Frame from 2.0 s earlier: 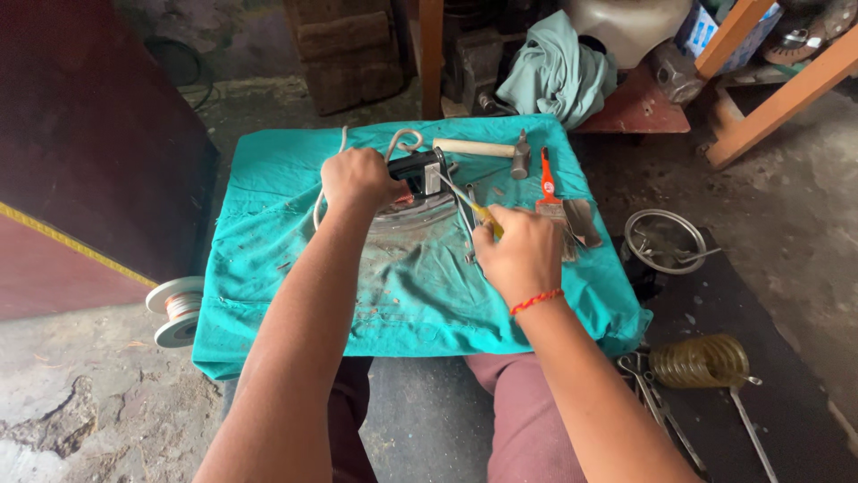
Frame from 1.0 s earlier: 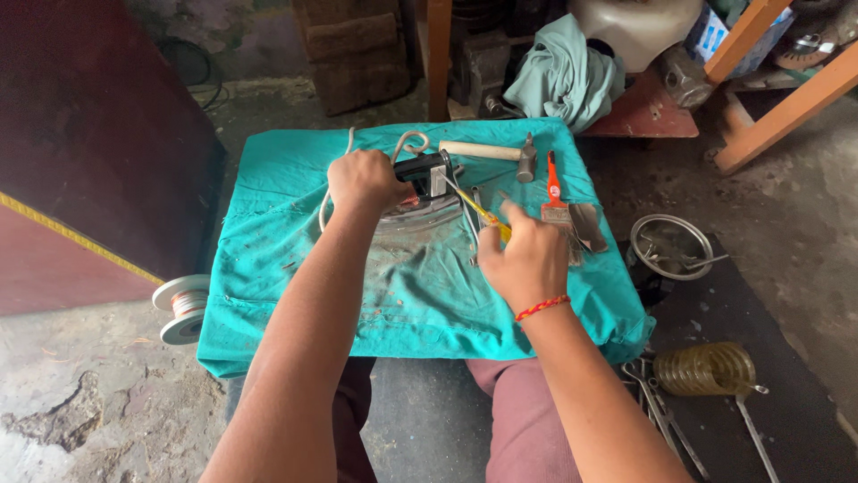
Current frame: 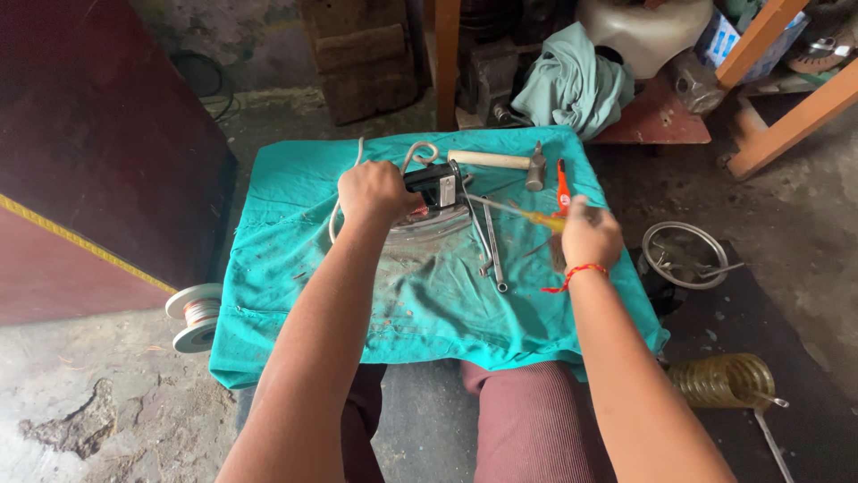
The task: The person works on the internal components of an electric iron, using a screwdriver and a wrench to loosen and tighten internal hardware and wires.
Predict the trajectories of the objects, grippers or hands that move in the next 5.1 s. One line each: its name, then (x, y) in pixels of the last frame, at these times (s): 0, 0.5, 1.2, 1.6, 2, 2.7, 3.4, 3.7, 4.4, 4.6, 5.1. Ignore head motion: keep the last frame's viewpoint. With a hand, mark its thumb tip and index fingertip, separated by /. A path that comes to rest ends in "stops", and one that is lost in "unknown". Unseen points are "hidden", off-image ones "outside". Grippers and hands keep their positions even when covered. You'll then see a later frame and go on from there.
yellow-handled screwdriver: (528, 215) (533, 232) (533, 232) (533, 232) (533, 232) (514, 221) (501, 245) (491, 248) stops
right hand: (576, 198)/(572, 210) (479, 208)/(480, 186) (445, 185)/(453, 185) (454, 189)/(463, 182) (466, 199)/(469, 192) (533, 248)/(519, 228) (504, 264)/(495, 241) (494, 273)/(489, 248) (497, 258)/(497, 249) (496, 260)/(493, 249) (492, 255)/(485, 253)

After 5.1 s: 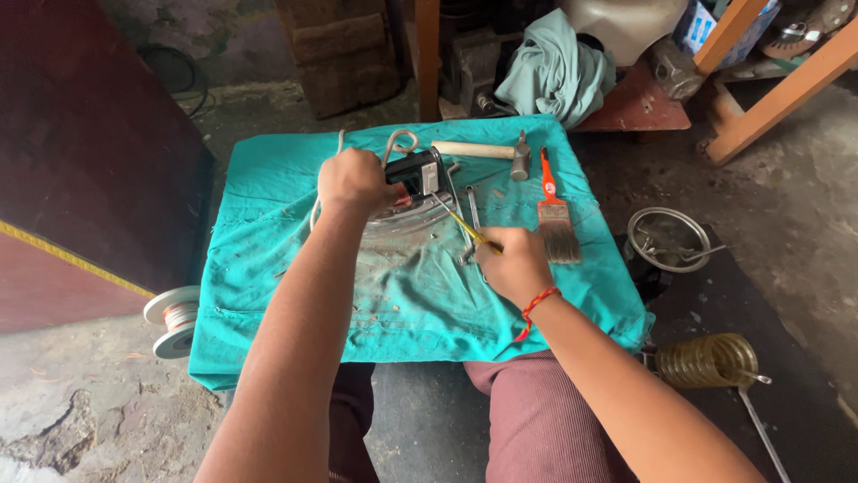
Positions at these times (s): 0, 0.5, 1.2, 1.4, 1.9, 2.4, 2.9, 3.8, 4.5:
right hand: (476, 244)/(469, 242) (485, 241)/(481, 225) (483, 241)/(466, 248) (469, 250)/(466, 264) (479, 251)/(481, 250) (481, 251)/(477, 238) (482, 242)/(467, 251) (488, 251)/(486, 235) (492, 245)/(485, 257)

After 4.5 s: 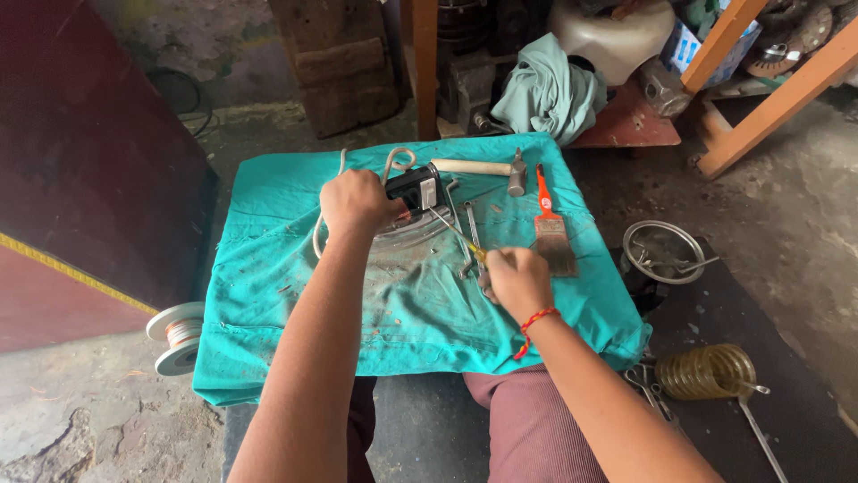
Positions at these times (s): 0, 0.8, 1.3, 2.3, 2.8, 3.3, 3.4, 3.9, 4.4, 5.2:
yellow-handled screwdriver: (473, 247) (463, 235) (523, 216) stops
right hand: (490, 257)/(483, 269) (471, 251)/(474, 239) (526, 230)/(521, 221) (431, 212)/(439, 212) (431, 205)/(441, 210) (435, 207)/(444, 209) (436, 205)/(445, 209) (440, 207)/(441, 205) (419, 205)/(437, 194) (423, 207)/(447, 190)

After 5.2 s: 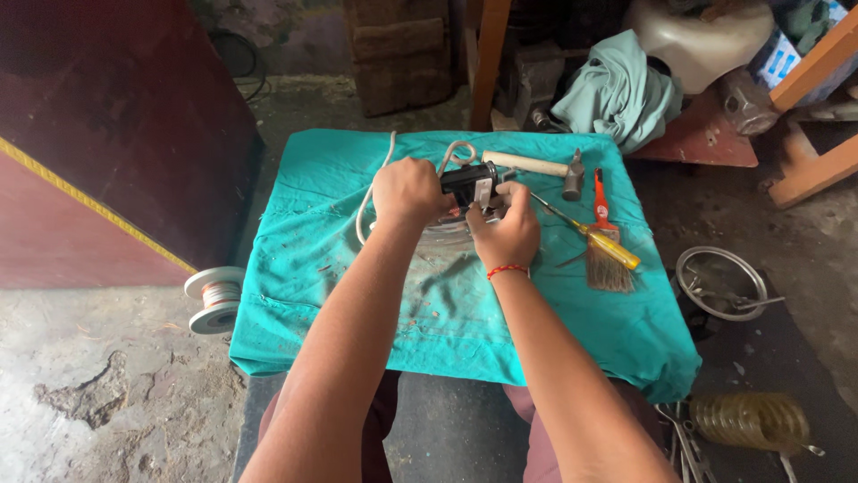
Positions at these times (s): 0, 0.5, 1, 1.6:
right hand: (471, 207)/(499, 192) (475, 208)/(481, 175) (475, 205)/(490, 192) (476, 205)/(495, 192)

